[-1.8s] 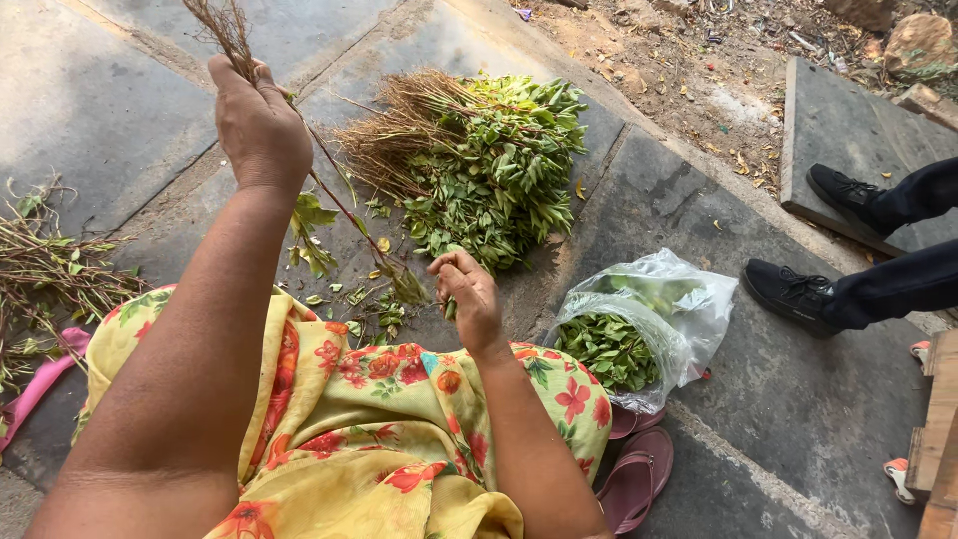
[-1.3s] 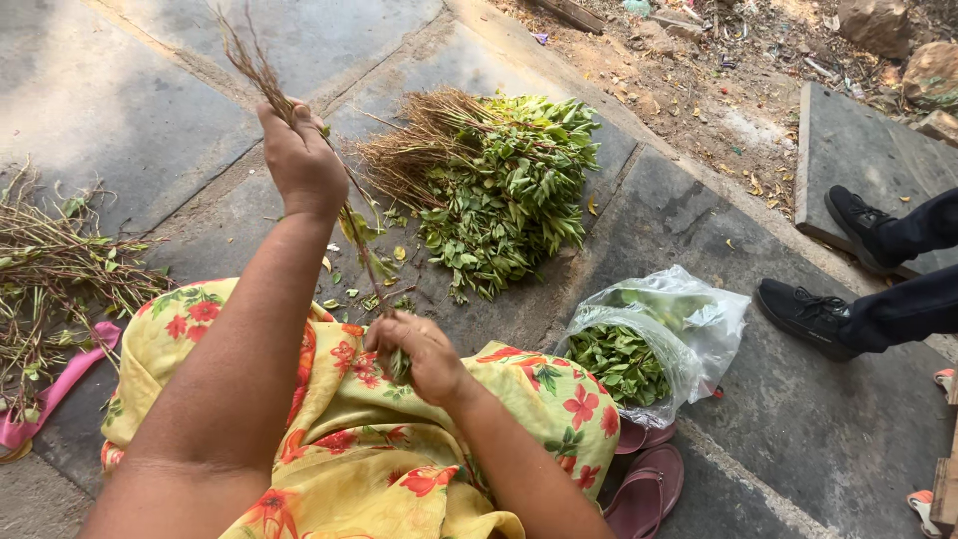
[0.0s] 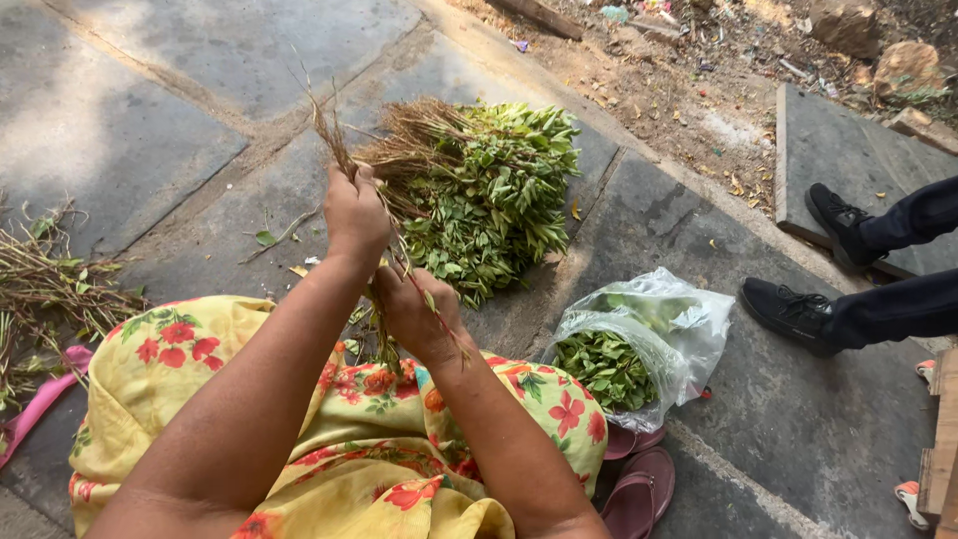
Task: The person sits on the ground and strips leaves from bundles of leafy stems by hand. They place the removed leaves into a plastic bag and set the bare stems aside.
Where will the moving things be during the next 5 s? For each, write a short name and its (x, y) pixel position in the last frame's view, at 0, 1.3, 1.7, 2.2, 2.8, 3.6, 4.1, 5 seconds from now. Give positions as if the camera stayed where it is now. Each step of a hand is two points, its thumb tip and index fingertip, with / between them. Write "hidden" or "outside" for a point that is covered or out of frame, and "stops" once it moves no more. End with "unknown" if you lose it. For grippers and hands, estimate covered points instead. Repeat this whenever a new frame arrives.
bunch of reddish leafy stems with roots: (376, 210) (388, 260) (387, 263) (360, 259) (385, 277) (406, 293) (370, 292) (342, 233)
left hand: (360, 166)/(360, 172) (427, 199)/(434, 204) (420, 197)/(427, 204) (152, 115)/(156, 111) (388, 247)/(391, 243) (436, 270)/(417, 286) (399, 220)/(386, 245) (355, 179)/(347, 194)
right hand: (379, 285)/(381, 277) (388, 324)/(369, 305) (384, 329)/(372, 325) (407, 306)/(409, 311) (386, 310)/(378, 314) (378, 341)/(373, 345) (318, 412)/(322, 418) (317, 335)/(316, 329)

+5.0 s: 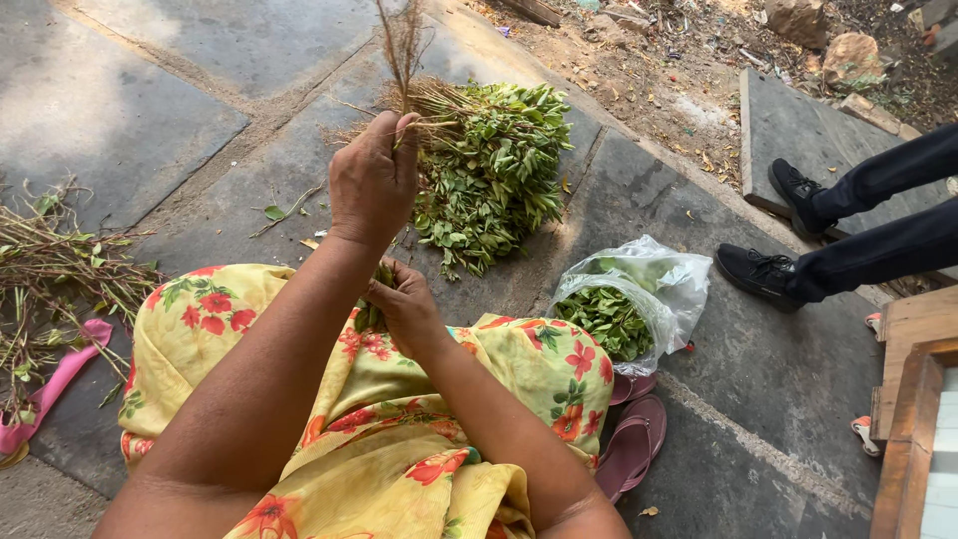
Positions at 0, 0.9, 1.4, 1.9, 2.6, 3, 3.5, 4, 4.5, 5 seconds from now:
bunch of reddish leafy stems with roots: (391, 180) (337, 177) hidden hidden hidden hidden hidden hidden hidden hidden
handful of green leaves: (374, 296) (369, 307) (598, 290) (607, 318) hidden hidden hidden hidden hidden hidden
single long leafy stem: hidden hidden hidden hidden hidden (388, 219) (342, 212) (347, 224) (354, 212) (350, 219)
left hand: (414, 124)/(402, 140) (312, 107)/(331, 137) unknown
right hand: (364, 279)/(359, 276) (372, 281)/(363, 285) (596, 278)/(589, 287) (608, 295)/(612, 296) (429, 231)/(437, 209) (408, 235)/(421, 232) (396, 212)/(404, 207) (344, 235)/(346, 230) (351, 252)/(346, 241) (359, 257)/(373, 260)

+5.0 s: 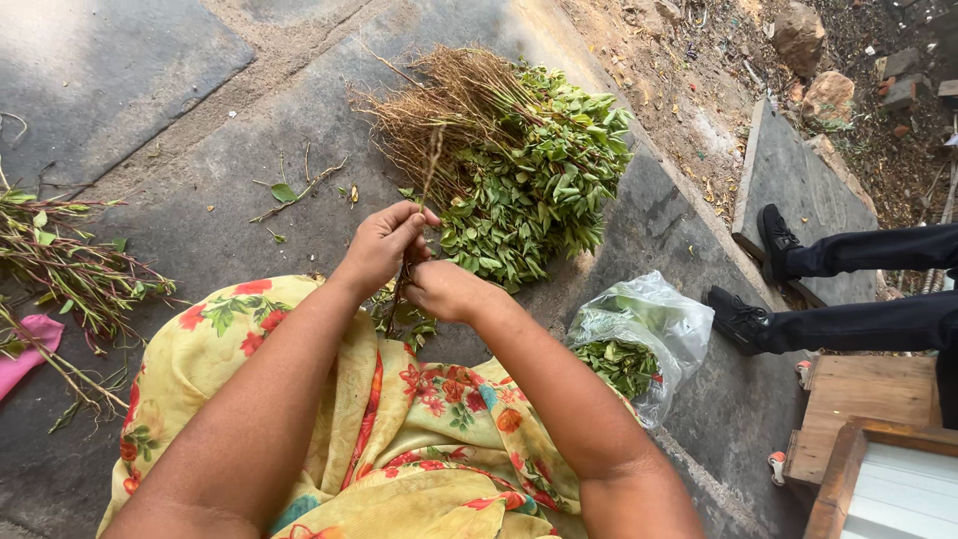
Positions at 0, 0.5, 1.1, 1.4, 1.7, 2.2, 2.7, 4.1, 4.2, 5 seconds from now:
single long leafy stem: (407, 252) (317, 215) (357, 213) (375, 223) (348, 224) (373, 220) (371, 211) (287, 165) (278, 157) (113, 185)
left hand: (422, 216)/(432, 220) (308, 154)/(325, 162) (364, 153)/(376, 161) (376, 161)/(388, 179) (333, 147)/(347, 164) (382, 164)/(391, 182) (377, 160)/(390, 189) (290, 133)/(308, 145) (295, 132)/(296, 128) (396, 190)/(381, 181)
right hand: (408, 294)/(418, 294) (356, 318)/(370, 331) (382, 266)/(385, 256) (383, 254)/(388, 252) (408, 275)/(407, 286) (371, 294)/(368, 292) (379, 259)/(380, 258) (458, 235)/(450, 242) (471, 230)/(466, 228) (443, 261)/(478, 239)

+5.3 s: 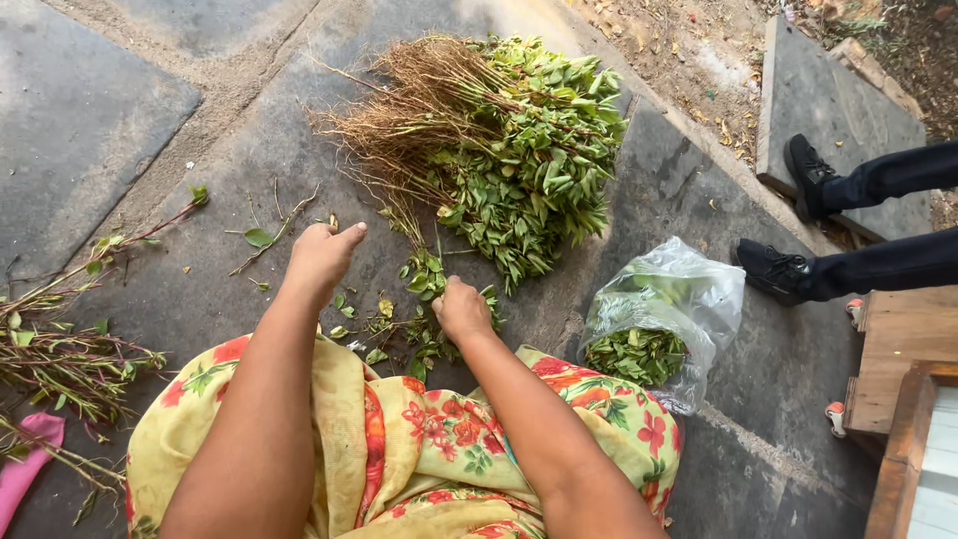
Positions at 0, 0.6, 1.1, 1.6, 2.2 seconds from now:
bunch of leafy green stems with roots: (422, 262) (370, 290) (306, 244) (308, 231) (320, 253)
small rooted sprig: hidden (424, 267) (443, 180) (389, 208) (350, 253)
left hand: (364, 227)/(343, 241) (381, 250)/(381, 256) (297, 202)/(307, 194) (293, 180)/(296, 173) (346, 216)/(335, 204)
right hand: (437, 299)/(450, 291) (380, 364)/(385, 344) (434, 190)/(442, 176) (401, 199)/(397, 205) (352, 288)/(359, 266)

